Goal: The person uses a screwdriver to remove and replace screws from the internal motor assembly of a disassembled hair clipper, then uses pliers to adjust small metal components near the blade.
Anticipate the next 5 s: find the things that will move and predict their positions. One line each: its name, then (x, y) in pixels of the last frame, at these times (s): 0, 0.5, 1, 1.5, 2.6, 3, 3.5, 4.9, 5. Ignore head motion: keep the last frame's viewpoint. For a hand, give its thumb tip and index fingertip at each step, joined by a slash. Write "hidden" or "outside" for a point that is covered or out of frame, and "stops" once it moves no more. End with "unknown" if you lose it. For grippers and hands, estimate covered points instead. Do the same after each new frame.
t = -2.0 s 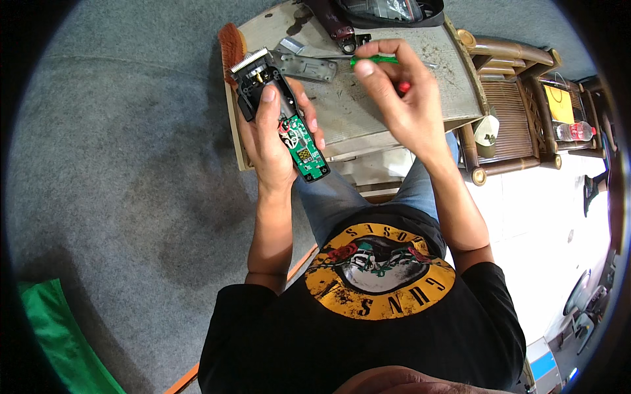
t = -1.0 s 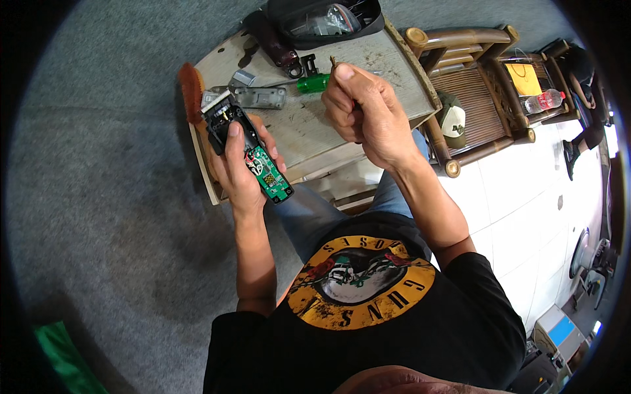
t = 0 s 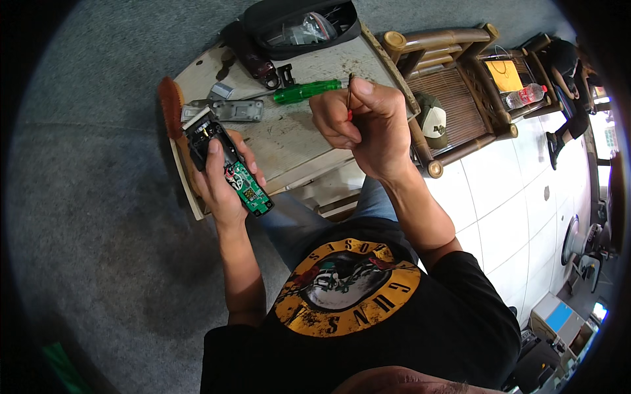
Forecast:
small red-handled screwdriver: (349, 111) (367, 101) (361, 98) (357, 82) (318, 99) (302, 103) (292, 106) (284, 123) (280, 123)
right hand: (361, 69)/(358, 135) (377, 71)/(381, 127) (368, 75)/(374, 126) (355, 78)/(366, 127) (319, 95)/(333, 130) (303, 102)/(325, 128) (290, 108)/(309, 128) (280, 125)/(288, 119) (279, 123)/(286, 117)

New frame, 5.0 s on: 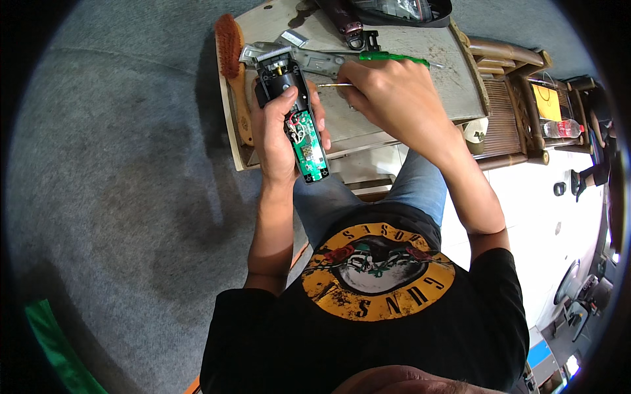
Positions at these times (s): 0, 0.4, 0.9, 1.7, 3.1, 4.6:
opened black hair clipper with green circuit board: (293, 114) (293, 114) (297, 116) (293, 113) (305, 113) (312, 115)
small red-handled screwdriver: (352, 86) (367, 69) (357, 83) (364, 92) (359, 103) (397, 86)
left hand: (281, 86)/(311, 94) (279, 83)/(308, 87) (294, 89)/(308, 80) (306, 87)/(308, 81) (326, 108)/(292, 67) (336, 119)/(293, 55)
right hand: (352, 85)/(360, 81) (325, 71)/(327, 67) (313, 82)/(314, 76) (321, 92)/(318, 79) (328, 104)/(333, 82) (341, 94)/(339, 78)

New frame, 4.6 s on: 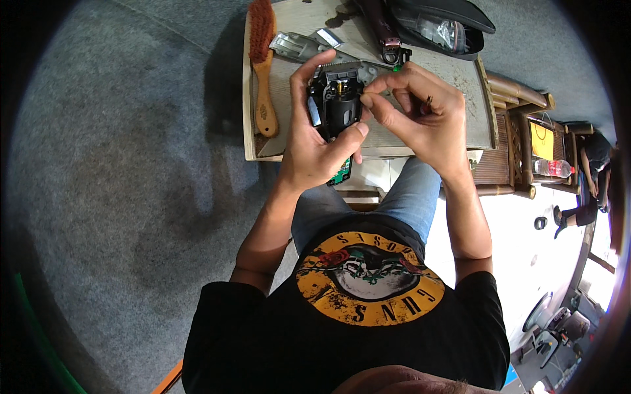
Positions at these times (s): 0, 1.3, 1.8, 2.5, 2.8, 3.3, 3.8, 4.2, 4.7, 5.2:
opened black hair clipper with green circuit board: (337, 118) (330, 121) (328, 121) (324, 120) (322, 118) (350, 84) (320, 62) (301, 91) (302, 82) (312, 83)
small red-handled screwdriver: (425, 107) (411, 99) (402, 99) (405, 94) (433, 95) (426, 92) (404, 88) (400, 90) (385, 88) (372, 86)
left hand: (360, 126)/(330, 54) (352, 130)/(325, 53) (349, 127)/(323, 53) (345, 113)/(331, 66) (328, 102)/(328, 73) (343, 96)/(349, 37) (324, 66)/(326, 17) (329, 75)/(320, 36) (318, 63)/(320, 32) (335, 74)/(339, 36)
right hand: (371, 103)/(372, 87) (356, 102)/(359, 90) (353, 100)/(358, 88) (359, 75)/(348, 72) (390, 71)/(375, 63) (398, 83)/(394, 78) (384, 87)/(384, 87) (381, 86)/(379, 80) (388, 92)/(391, 81) (371, 81)/(376, 68)

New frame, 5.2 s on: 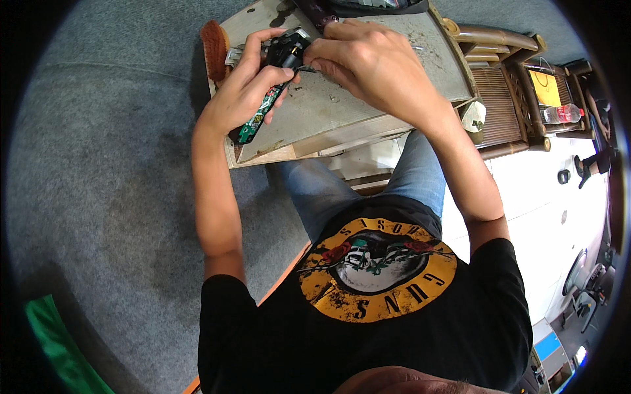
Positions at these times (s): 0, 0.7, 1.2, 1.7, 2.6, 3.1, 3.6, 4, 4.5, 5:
small red-handled screwdriver: (321, 71) (313, 51) (311, 53) (311, 52) (312, 57) (317, 49) (314, 63) (308, 60) (333, 62) (323, 67)
left hand: (286, 70)/(284, 34) (279, 56)/(284, 26) unknown
right hand: (318, 66)/(321, 52) (326, 53)/(323, 45) (319, 52)/(320, 44) (323, 51)/(327, 45) (324, 58)/(315, 51) (316, 61)/(320, 41) (297, 73)/(303, 60) (292, 70)/(302, 61) (323, 68)/(334, 61) (324, 70)/(330, 59)

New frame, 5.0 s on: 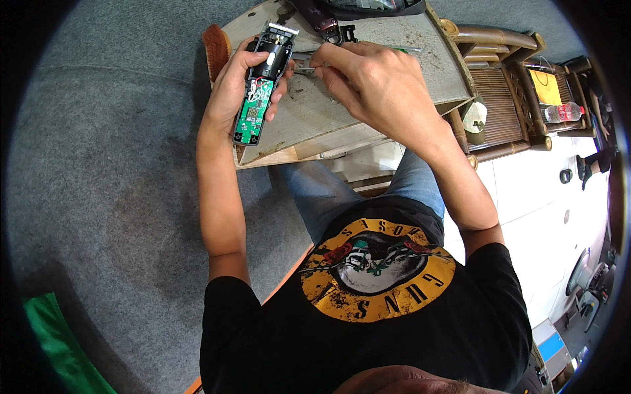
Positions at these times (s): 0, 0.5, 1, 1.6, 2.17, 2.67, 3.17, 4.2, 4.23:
opened black hair clipper with green circuit board: (264, 83) (251, 92) (258, 102) (262, 112) (262, 115) (264, 115) (262, 109) (291, 116) (291, 117)
small red-handled screwdriver: (322, 69) (329, 76) (331, 87) (312, 81) (309, 86) (310, 82) (375, 76) (378, 119) (377, 119)
left hand: (262, 52)/(279, 51) (253, 61)/(272, 63) (256, 75)/(273, 72) (257, 100)/(264, 70) (265, 110)/(240, 55) (267, 106)/(236, 55) (266, 94)/(262, 70) (304, 101)/(302, 72) (304, 101)/(303, 72)
right hand: (324, 71)/(329, 60) (337, 86)/(329, 70) (332, 95)/(330, 83) (297, 106)/(304, 84) (290, 115)/(294, 78) (289, 110)/(290, 82) (383, 87)/(379, 68) (381, 128)/(379, 118) (381, 127)/(379, 118)

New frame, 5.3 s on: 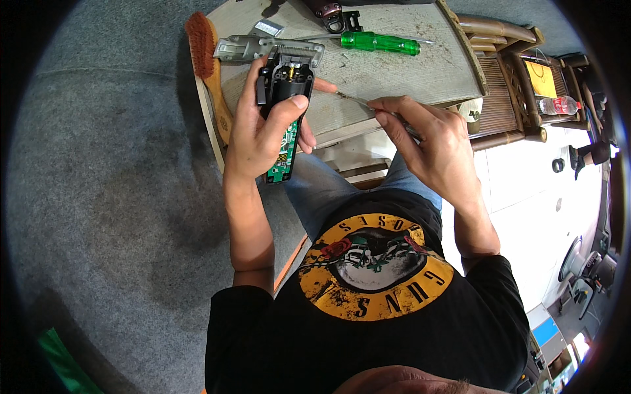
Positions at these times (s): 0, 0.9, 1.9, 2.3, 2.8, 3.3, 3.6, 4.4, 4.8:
opened black hair clipper with green circuit board: (285, 112) (273, 110) (269, 113) (270, 114) (272, 114) (272, 115) (273, 116) (272, 111) (270, 111)
small red-handled screwdriver: (383, 112) (340, 93) (317, 95) (316, 94) (316, 94) (328, 99) (331, 92) (335, 81) (329, 81)
left hand: (301, 94)/(300, 65) (284, 89)/(284, 69) (278, 95)/(265, 61) (280, 93)/(271, 63) (283, 90)/(272, 61) (285, 96)/(258, 51) (286, 96)/(261, 51) (285, 90)/(265, 58) (284, 88)/(264, 58)
right hand: (384, 119)/(381, 110) (355, 112)/(352, 95) (343, 115)/(345, 98) (343, 117)/(347, 102) (344, 118)/(345, 103) (343, 105)/(358, 100) (340, 105)/(364, 99) (353, 83)/(371, 79) (350, 93)/(372, 86)

